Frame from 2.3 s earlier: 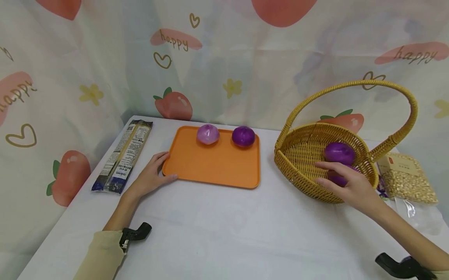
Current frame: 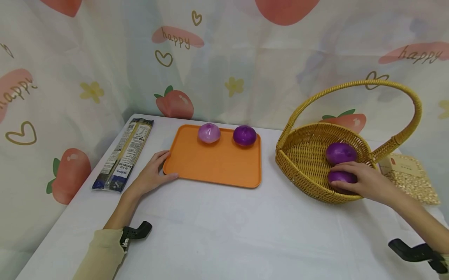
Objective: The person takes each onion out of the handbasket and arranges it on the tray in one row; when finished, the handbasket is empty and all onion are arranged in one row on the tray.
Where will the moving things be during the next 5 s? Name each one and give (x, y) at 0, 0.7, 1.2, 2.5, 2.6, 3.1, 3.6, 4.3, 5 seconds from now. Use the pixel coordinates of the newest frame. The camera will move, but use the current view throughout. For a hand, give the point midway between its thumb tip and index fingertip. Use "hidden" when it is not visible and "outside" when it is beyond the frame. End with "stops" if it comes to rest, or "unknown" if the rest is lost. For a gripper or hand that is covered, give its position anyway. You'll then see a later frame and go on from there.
purple onion: (343, 179) (339, 179) (338, 180) (337, 172) (337, 172) (336, 171) (337, 169) stops
right hand: (339, 179) (333, 181) (332, 181) (330, 174) (330, 174) (330, 173) (331, 171) stops

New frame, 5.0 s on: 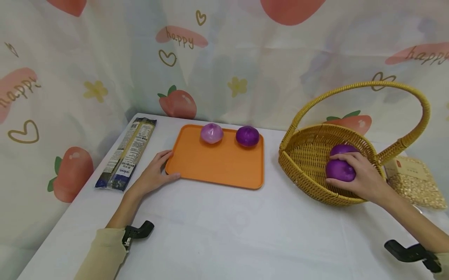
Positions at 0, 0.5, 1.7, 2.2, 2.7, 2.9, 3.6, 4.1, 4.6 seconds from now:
right hand: (336, 171) (338, 168) (337, 166) (335, 163) (335, 163) (335, 164) (336, 164) (339, 162) (340, 161)

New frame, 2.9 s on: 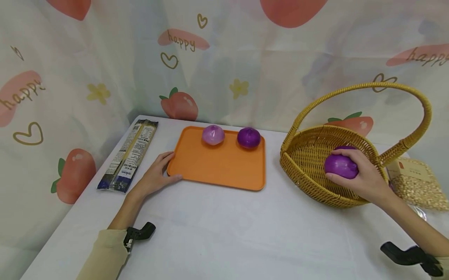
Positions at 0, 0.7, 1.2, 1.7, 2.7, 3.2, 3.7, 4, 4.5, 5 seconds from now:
purple onion: (341, 166) (343, 165) (346, 164) (347, 164) (341, 164) (332, 165) (316, 166) (306, 166) (290, 168) (281, 173)
right hand: (336, 165) (338, 165) (341, 163) (342, 162) (338, 162) (331, 163) (313, 163) (302, 164) (287, 165) (277, 172)

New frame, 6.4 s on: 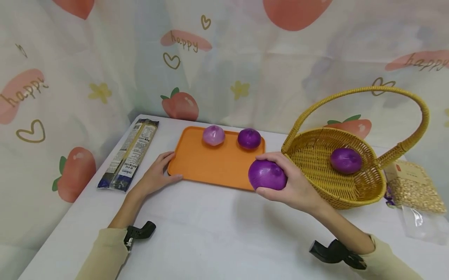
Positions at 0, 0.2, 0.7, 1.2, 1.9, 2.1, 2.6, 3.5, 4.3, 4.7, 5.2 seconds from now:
purple onion: (267, 175) (265, 174) (259, 176) (254, 175) (253, 175) (252, 177) (250, 176) (244, 170) (236, 165) (234, 164) (230, 162)
right hand: (264, 174) (262, 174) (256, 175) (250, 175) (250, 175) (249, 176) (248, 175) (242, 168) (234, 164) (233, 162) (230, 160)

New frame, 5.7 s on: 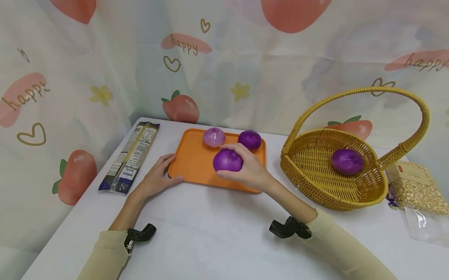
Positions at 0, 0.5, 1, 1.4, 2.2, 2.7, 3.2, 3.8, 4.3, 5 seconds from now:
purple onion: (228, 162) (224, 158) (221, 158) (219, 158) (215, 159) (215, 161) stops
right hand: (227, 159) (223, 155) (221, 154) (219, 154) (215, 156) (214, 159) stops

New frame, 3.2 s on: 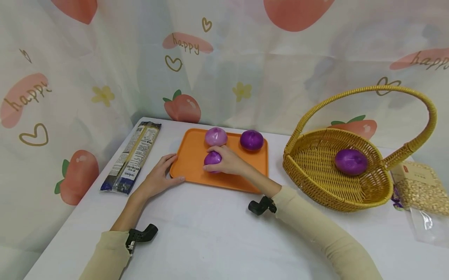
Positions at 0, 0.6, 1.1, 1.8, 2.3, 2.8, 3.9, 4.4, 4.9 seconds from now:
right hand: (214, 159) (214, 159) (213, 160) (213, 161) (215, 160) (216, 157) (226, 154) (231, 155) (234, 154)

